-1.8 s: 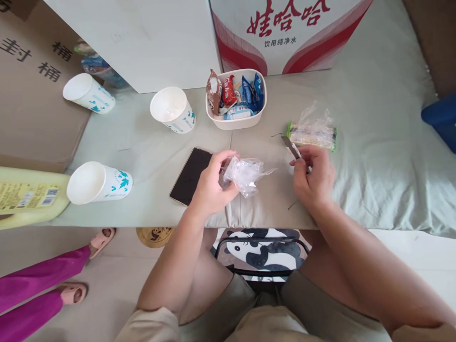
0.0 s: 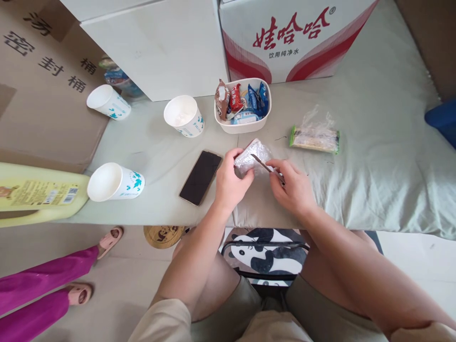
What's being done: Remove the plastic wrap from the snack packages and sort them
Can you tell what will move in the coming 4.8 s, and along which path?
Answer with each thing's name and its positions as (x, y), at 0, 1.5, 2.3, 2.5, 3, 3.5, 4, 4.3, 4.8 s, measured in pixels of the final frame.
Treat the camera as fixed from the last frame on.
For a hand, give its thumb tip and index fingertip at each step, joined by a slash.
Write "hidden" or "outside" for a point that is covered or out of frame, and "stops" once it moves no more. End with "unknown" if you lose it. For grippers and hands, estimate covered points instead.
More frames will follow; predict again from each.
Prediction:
white and red snack packet: (249, 158) (247, 158) (246, 159) (247, 159) (248, 160) (270, 165) (263, 166) (258, 168) (259, 169)
clear plastic wrap sheet: (255, 157) (252, 158) (252, 159) (252, 160) (255, 162) (274, 168) (272, 166) (265, 169) (264, 169)
white utility knife: (271, 170) (268, 170) (272, 166) (275, 163) (308, 140) (331, 143) (354, 146) (354, 152) (351, 162)
left hand: (250, 170)/(243, 150) (246, 170)/(242, 153) (245, 170)/(241, 153) (245, 171)/(241, 154) (249, 172)/(239, 152) (261, 177)/(264, 157) (264, 174)/(256, 156) (257, 173)/(251, 161) (261, 177)/(259, 163)
right hand: (273, 174)/(264, 166) (273, 173)/(263, 168) (276, 172)/(267, 164) (278, 169)/(271, 161) (304, 158)/(307, 138) unknown

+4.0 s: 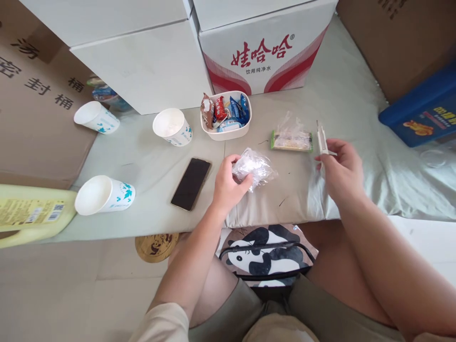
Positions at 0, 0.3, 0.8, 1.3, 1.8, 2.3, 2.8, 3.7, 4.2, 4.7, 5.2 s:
white and red snack packet: (248, 168) (244, 171) (244, 172) (247, 187) (247, 185) (252, 186) (253, 186) (252, 186) stops
clear plastic wrap sheet: (255, 168) (250, 171) (249, 171) (245, 185) (244, 183) (245, 184) (252, 186) (252, 188) (253, 188) (251, 194) (249, 198)
white utility knife: (322, 145) (326, 151) (321, 159) stops
left hand: (249, 176)/(241, 160) (243, 176)/(237, 165) (247, 179)/(244, 166) (231, 168)/(228, 170) (224, 173)/(221, 170) (216, 172)/(219, 165) (233, 183)/(236, 182) (236, 181)/(239, 187) (231, 190)/(234, 190) (236, 190)/(238, 180) (242, 198)/(245, 180)
right hand: (319, 156)/(321, 144) (323, 159)/(324, 148) (277, 177)/(271, 168) (263, 186)/(255, 171) (271, 175)/(264, 176) (284, 171)/(275, 166) (275, 175)/(268, 173) (274, 180)/(271, 183) (281, 181)/(275, 187) (271, 184)/(267, 179) (266, 187)/(261, 176)

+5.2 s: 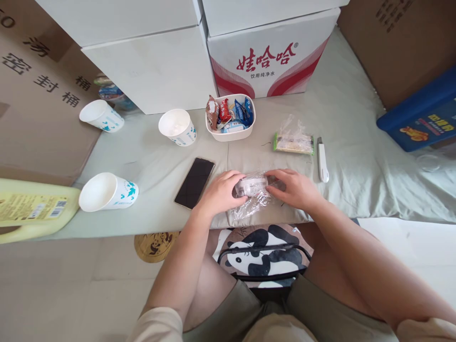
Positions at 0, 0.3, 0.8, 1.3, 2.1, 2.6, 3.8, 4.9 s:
white and red snack packet: (252, 185) (248, 185) (246, 183) (245, 178) (243, 188) (245, 186) (255, 198) (172, 135)
clear plastic wrap sheet: (252, 198) (249, 199) (249, 195) (249, 194) (254, 192) (252, 193) (242, 201) (236, 200)
left hand: (245, 197)/(248, 180) (240, 194)/(244, 178) (238, 182)/(240, 171) (233, 168)/(238, 169) (235, 163)/(239, 175) (238, 168)/(231, 170) (245, 178)/(240, 177) (181, 135)/(152, 126)

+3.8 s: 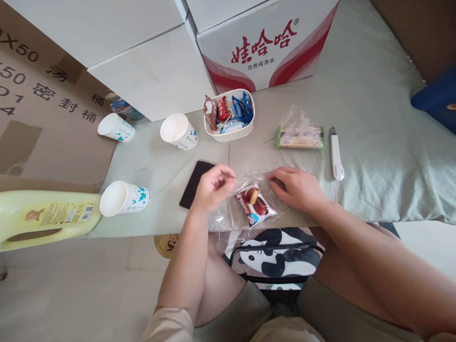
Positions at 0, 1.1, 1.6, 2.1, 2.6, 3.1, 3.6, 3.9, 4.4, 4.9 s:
white and red snack packet: (254, 203) (167, 142) (194, 104) (214, 113) (215, 118) (212, 123) stops
clear plastic wrap sheet: (242, 204) (238, 202) (241, 201) (240, 202) (239, 202) (239, 199) (247, 199) (256, 183) (243, 186) (231, 199)
left hand: (242, 182)/(238, 180) (175, 142)/(148, 135) (205, 112)/(189, 95) (227, 119)/(213, 111) (215, 120)/(212, 121) (204, 109)/(195, 99) (232, 194)/(226, 185) (238, 160)/(233, 158) (212, 162)/(206, 173) (190, 167)/(192, 181)
right hand: (273, 182)/(269, 181) (272, 180)/(269, 182) (270, 179)/(269, 181) (271, 178)/(268, 181) (271, 178)/(268, 181) (270, 177)/(268, 181) (272, 179)/(268, 180) (280, 174)/(271, 168) (278, 171)/(268, 172) (274, 186)/(262, 166)

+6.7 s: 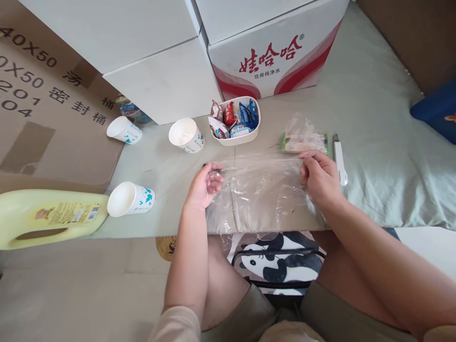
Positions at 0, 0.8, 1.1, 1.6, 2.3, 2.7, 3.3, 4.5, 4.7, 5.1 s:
clear plastic wrap sheet: (258, 192) (255, 191) (256, 193) (256, 194) (257, 194) (256, 192) (254, 194) (261, 191) (259, 185) (248, 169)
left hand: (215, 162)/(221, 170) (214, 167)/(207, 161) (225, 173)/(215, 161) (216, 166)/(214, 165) (212, 164)/(213, 169) (213, 161)/(211, 169) (220, 171)/(208, 158) (224, 171)/(224, 169) (212, 165)/(211, 165) (212, 179)/(210, 179)
right hand: (300, 156)/(300, 159) (293, 165)/(293, 152) (298, 167)/(294, 154) (297, 160)/(293, 160) (303, 161)/(296, 163) (300, 160)/(297, 161) (298, 163)/(297, 154) (299, 167)/(299, 168) (304, 165)/(305, 168) (292, 175)/(293, 181)

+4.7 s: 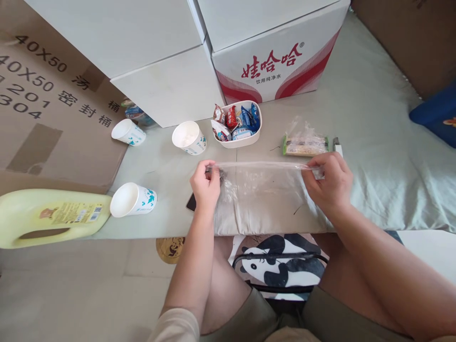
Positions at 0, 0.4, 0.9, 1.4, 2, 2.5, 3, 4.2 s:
clear plastic wrap sheet: (261, 186) (250, 171) (252, 187) (253, 189) (268, 198) (267, 198) stops
left hand: (215, 167)/(214, 167) (214, 181)/(212, 180) (215, 193)/(221, 190) (210, 187)/(217, 186) (234, 191)/(236, 190) (238, 197)/(242, 192) (238, 198)/(242, 191) (240, 194)/(242, 191)
right hand: (305, 167)/(306, 170) (294, 177)/(295, 183) (285, 203)/(293, 204) (284, 195)/(277, 177) (299, 171)/(294, 168) (293, 182)/(286, 172) (289, 182)/(292, 184) (284, 189)/(285, 189)

